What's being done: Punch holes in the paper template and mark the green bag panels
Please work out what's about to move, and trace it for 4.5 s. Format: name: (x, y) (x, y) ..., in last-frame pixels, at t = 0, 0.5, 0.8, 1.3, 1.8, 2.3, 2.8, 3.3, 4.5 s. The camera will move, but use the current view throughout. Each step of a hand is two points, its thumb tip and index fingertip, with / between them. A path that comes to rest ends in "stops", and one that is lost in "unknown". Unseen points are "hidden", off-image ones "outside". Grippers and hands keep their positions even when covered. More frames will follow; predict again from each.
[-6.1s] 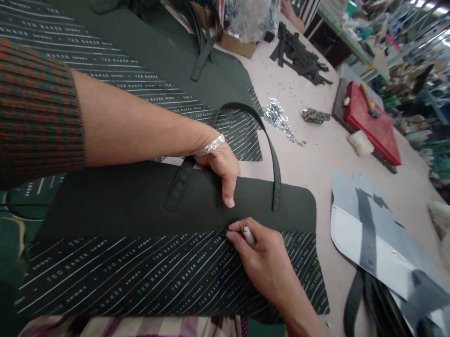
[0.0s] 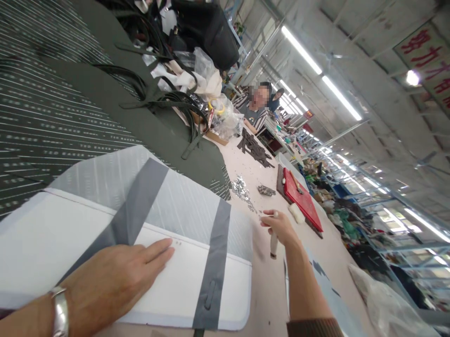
white-handled hand tool: (274, 239) (216, 254) (206, 256) (206, 255) (200, 248) (207, 252) (219, 244) (212, 241) (192, 234)
small metal washer: (261, 215) (188, 242) (177, 243) stops
right hand: (261, 216)/(263, 213) (191, 237)/(197, 233) (181, 242)/(183, 239) (184, 239)/(183, 239) (186, 243)/(183, 251) (185, 242)/(183, 247) (250, 216)/(243, 220) (236, 218)/(233, 224) (201, 215)/(189, 219)

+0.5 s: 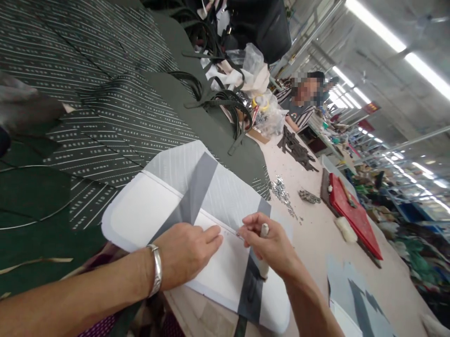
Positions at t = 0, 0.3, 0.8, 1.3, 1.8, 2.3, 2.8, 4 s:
white-handled hand tool: (264, 251) (253, 250) (252, 249) (246, 241) (253, 246) (268, 242) (256, 237) (255, 227)
small metal washer: (239, 233) (228, 231) stops
right hand: (241, 229)/(244, 226) (230, 231)/(231, 229) (232, 230)/(230, 229) (234, 233)/(231, 240) (232, 232)/(230, 236) (305, 222)/(295, 224) (283, 220)/(279, 226) (262, 211)/(252, 213)

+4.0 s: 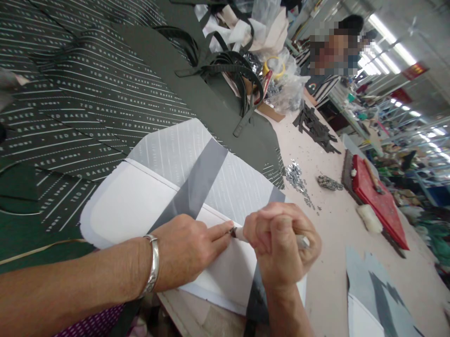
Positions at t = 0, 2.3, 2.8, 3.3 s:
green bag panel with white backing: (197, 215) (204, 211) (317, 286) outside
small metal washer: (232, 231) (240, 244) hidden hidden
right hand: (279, 213)/(264, 216) outside/(282, 321) unknown

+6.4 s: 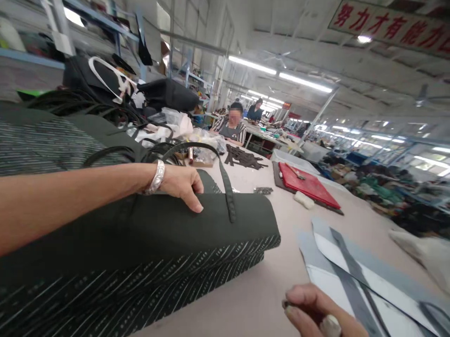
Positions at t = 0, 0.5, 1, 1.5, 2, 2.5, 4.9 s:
green bag panel with white backing: (141, 253) outside outside outside outside outside (154, 273)
white-handled hand tool: hidden (255, 336) (239, 328) (238, 324) (237, 316) (233, 324) (260, 249)
left hand: (202, 213)/(191, 209) (218, 277)/(214, 275) (214, 302)/(218, 306) (213, 301)/(214, 305) (216, 298)/(215, 304) (216, 293)/(210, 300) (168, 328)/(188, 295)

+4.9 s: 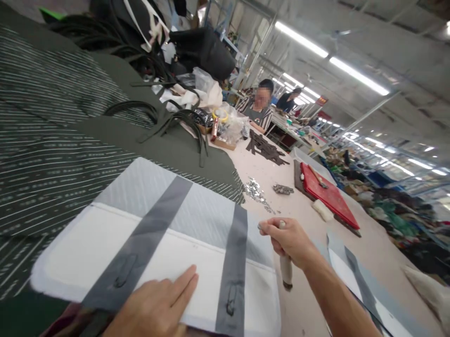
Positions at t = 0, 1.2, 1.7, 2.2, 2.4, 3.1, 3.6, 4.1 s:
white-handled hand tool: (285, 257) (225, 271) (243, 270) (236, 257) (231, 247) (223, 247) (225, 248) (204, 242)
small metal washer: (260, 227) (196, 247) stops
right hand: (261, 224)/(262, 233) (202, 249)/(201, 251) (255, 236)/(249, 234) (263, 229)/(256, 235) (253, 225)/(248, 231) (247, 225)/(242, 229) (247, 224)/(239, 227) (205, 222)/(196, 226)

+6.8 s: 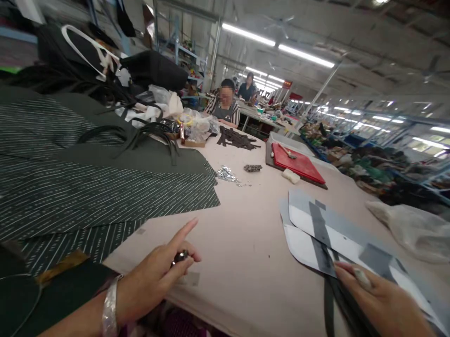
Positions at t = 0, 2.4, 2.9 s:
green bag panel with white backing: (362, 253) (343, 237) (343, 237)
green bag panel with white backing: (116, 178) (150, 270) (156, 285)
white-handled hand tool: (362, 278) hidden (216, 266)
left hand: (189, 255)/(195, 221) (200, 224)/(188, 219) (198, 234)/(193, 232)

